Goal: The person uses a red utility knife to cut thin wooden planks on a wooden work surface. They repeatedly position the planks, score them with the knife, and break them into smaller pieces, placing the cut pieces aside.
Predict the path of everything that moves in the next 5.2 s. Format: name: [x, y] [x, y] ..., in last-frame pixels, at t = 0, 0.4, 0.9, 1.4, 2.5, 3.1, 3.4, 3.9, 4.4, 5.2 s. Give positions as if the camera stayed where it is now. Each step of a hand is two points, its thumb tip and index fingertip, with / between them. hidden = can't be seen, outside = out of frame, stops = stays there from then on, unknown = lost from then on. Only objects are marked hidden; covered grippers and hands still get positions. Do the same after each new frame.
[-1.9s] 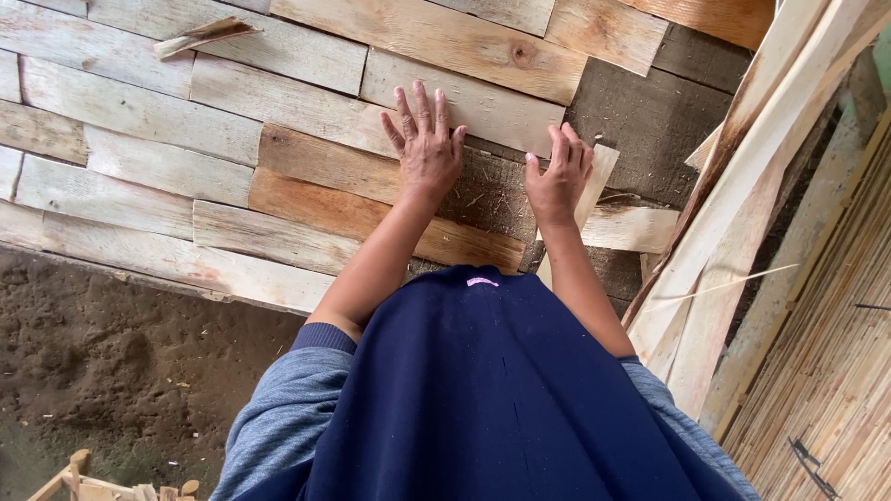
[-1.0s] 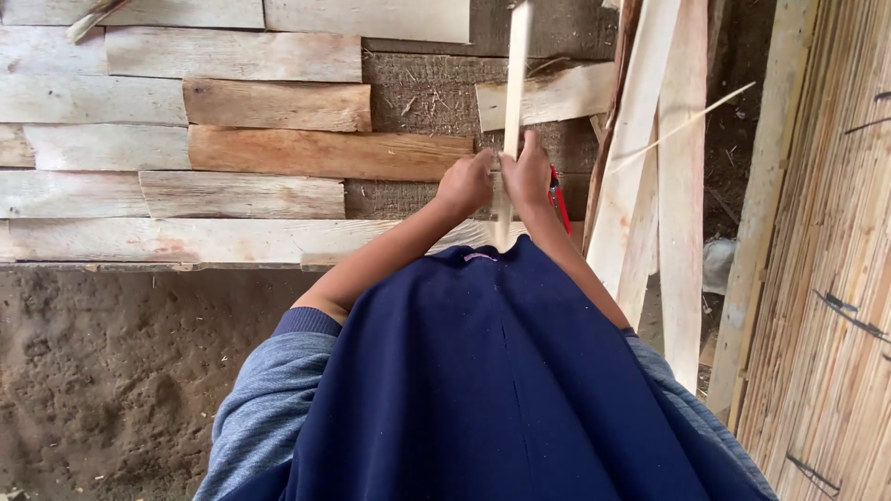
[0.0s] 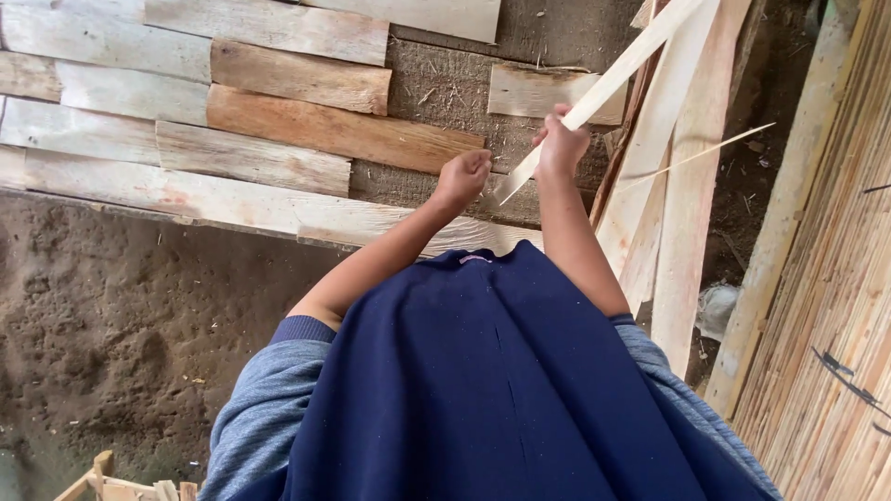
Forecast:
narrow pale wooden strip: [592, 100] [560, 69] [602, 48] [577, 27] [675, 236] [724, 369] [668, 273] [593, 210] [622, 210] [645, 232]
short wide plank with dark edge: [553, 95] [553, 95] [555, 82] [522, 74] [598, 283] hidden hidden hidden hidden hidden
long white wooden strip: [657, 125] [657, 125] [657, 125] [657, 125] [657, 125] [657, 125] [657, 125] [657, 125] [741, 262] [733, 243]
left hand: [489, 165]/[491, 155] [492, 157]/[494, 151] [499, 85]/[486, 64] [464, 58]/[470, 51] [617, 251]/[647, 231] [631, 331]/[659, 332] [591, 272]/[604, 275] [538, 228]/[547, 219] [555, 221]/[569, 215] [572, 222]/[582, 217]
right hand: [551, 116]/[557, 111] [551, 99]/[554, 92] [577, 88]/[589, 87] [561, 74]/[577, 65] [665, 259]/[712, 249] [694, 380]/[737, 390] [659, 302]/[665, 306] [589, 242]/[614, 222] [635, 237]/[652, 230] [625, 240]/[660, 239]

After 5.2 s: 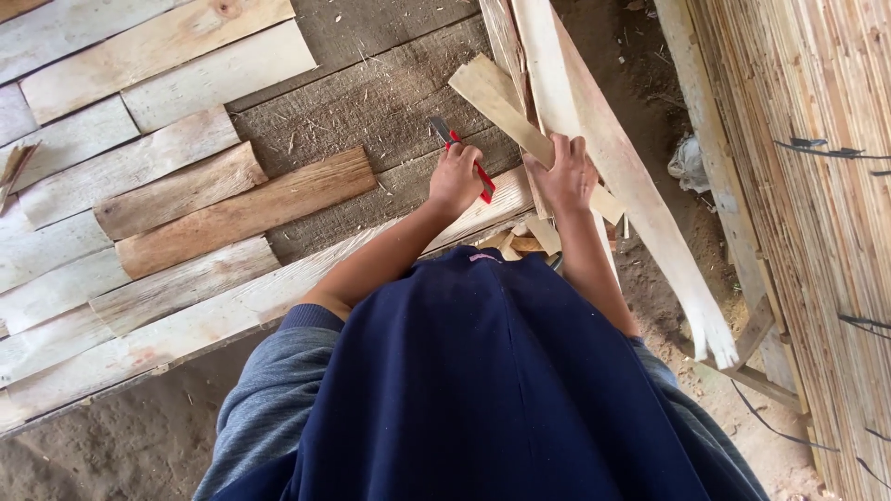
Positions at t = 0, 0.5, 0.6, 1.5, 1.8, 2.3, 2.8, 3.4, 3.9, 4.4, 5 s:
narrow pale wooden strip: [535, 141] [515, 90] [518, 83] [526, 106] [532, 105] [470, 118] [459, 109] [451, 100] [442, 132] [333, 157] [351, 202]
medium-length beige plank: [504, 89] [504, 89] [504, 89] [504, 94] [475, 91] [383, 115] [366, 147] [335, 186] [332, 198] [333, 180] [342, 214]
long white wooden strip: [557, 104] [543, 86] [538, 76] [572, 56] [572, 56] [308, 203] stops
left hand: [472, 171]/[478, 162] [448, 155]/[452, 147] [444, 154]/[449, 145] [493, 102]/[494, 102] [441, 94]/[452, 93] [362, 107]/[354, 88] [368, 138]/[353, 119] [376, 206]/[358, 156] [358, 213]/[351, 164] [353, 193]/[361, 161] [371, 229]/[363, 198]
right hand: [523, 158]/[551, 138] [519, 131]/[528, 110] [527, 121]/[538, 104] [532, 149]/[548, 126] [536, 148]/[548, 127] [472, 157]/[494, 143] [435, 109]/[442, 104] [426, 134]/[432, 125] [416, 162]/[419, 157] [369, 187]/[356, 155] [375, 220]/[353, 187]

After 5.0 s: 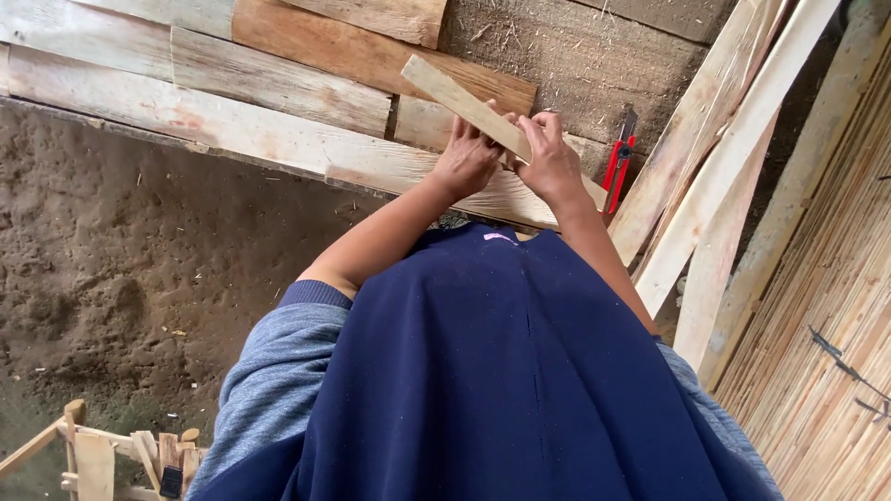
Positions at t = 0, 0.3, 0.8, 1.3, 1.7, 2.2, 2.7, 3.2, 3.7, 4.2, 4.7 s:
narrow pale wooden strip: [504, 132] [582, 110] [577, 114] [573, 118] [572, 118] [574, 120] [572, 118] [567, 116] [566, 107] stops
red utility knife: [620, 160] [620, 160] [620, 160] [620, 160] [620, 160] [620, 160] [620, 160] [620, 160] [630, 141] [624, 129] [548, 157]
right hand: [514, 165]/[520, 122] [579, 145]/[589, 134] [565, 156]/[587, 144] [560, 158]/[581, 147] [557, 159]/[578, 148] [556, 158]/[579, 146] [556, 159]/[578, 149] [556, 159]/[579, 147] [592, 123]/[603, 118] [620, 144]/[629, 132] [543, 162]/[542, 152]

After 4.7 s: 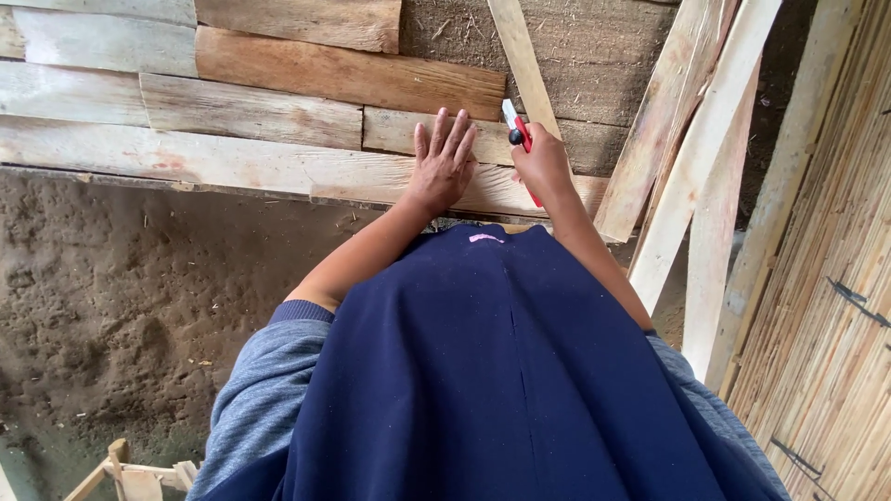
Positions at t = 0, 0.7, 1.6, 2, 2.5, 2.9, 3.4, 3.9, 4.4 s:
narrow pale wooden strip: [533, 93] [533, 93] [533, 93] [533, 93] [533, 93] [536, 99] [573, 69] [583, 77] [583, 77]
red utility knife: [523, 146] [520, 144] [517, 125] [509, 131] [511, 132] [558, 122] [611, 115] [516, 137] [515, 139]
right hand: [518, 152]/[517, 142] [514, 147]/[512, 137] [514, 138]/[518, 119] [496, 152]/[511, 125] [500, 151]/[512, 124] [551, 136]/[557, 120] [599, 128]/[612, 116] [510, 162]/[517, 128] [511, 162]/[519, 127]

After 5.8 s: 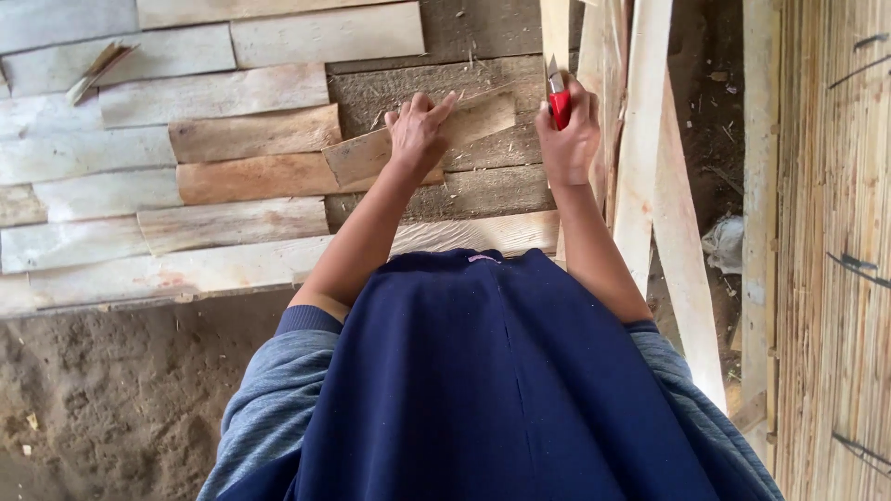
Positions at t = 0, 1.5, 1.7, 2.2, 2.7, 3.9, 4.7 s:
narrow pale wooden strip: [555, 49] [525, 94] [527, 94] [526, 95] stops
red utility knife: [560, 106] [519, 133] [518, 137] [520, 136] [521, 136] [539, 93] [547, 120]
medium-length beige plank: [420, 135] [451, 92] stops
left hand: [427, 136]/[453, 96] [485, 115]/[522, 72] [484, 117]/[522, 74] [484, 116]/[522, 71] [492, 118]/[521, 74] [505, 118]/[523, 74] [520, 136]/[523, 70]
right hand: [554, 104]/[567, 77] [513, 147]/[538, 119] [515, 149]/[535, 121] [511, 148]/[536, 118] [512, 147]/[537, 119] [538, 107]/[548, 91] [535, 131]/[551, 125]

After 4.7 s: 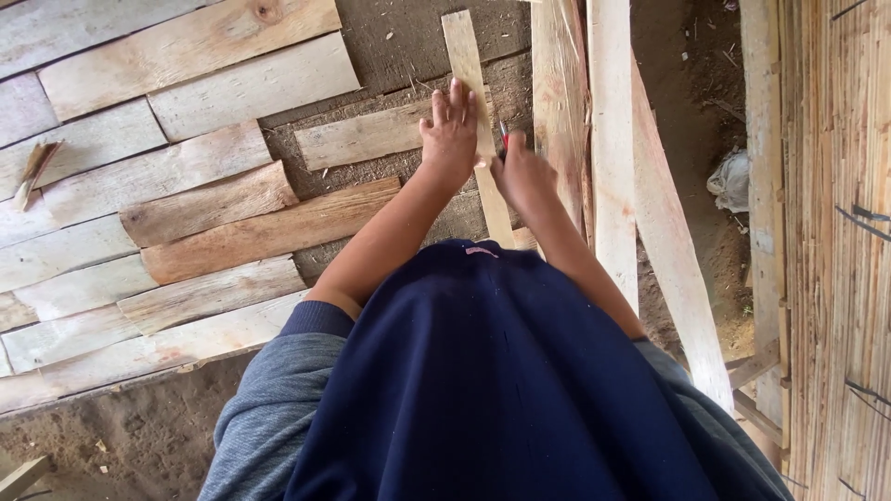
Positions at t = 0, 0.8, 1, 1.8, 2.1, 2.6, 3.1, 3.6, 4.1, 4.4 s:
red utility knife: [505, 143] [498, 147] [504, 161] [494, 135] [503, 166] [491, 105] [502, 145] [491, 117] [495, 105] [496, 153]
right hand: [493, 158]/[511, 148] [491, 173]/[503, 161] [496, 172]/[513, 165] [485, 156]/[505, 142] [501, 183]/[513, 174] [479, 126]/[496, 113] [491, 169]/[510, 159] [481, 140]/[500, 122] [489, 122]/[500, 112] [488, 170]/[504, 161]

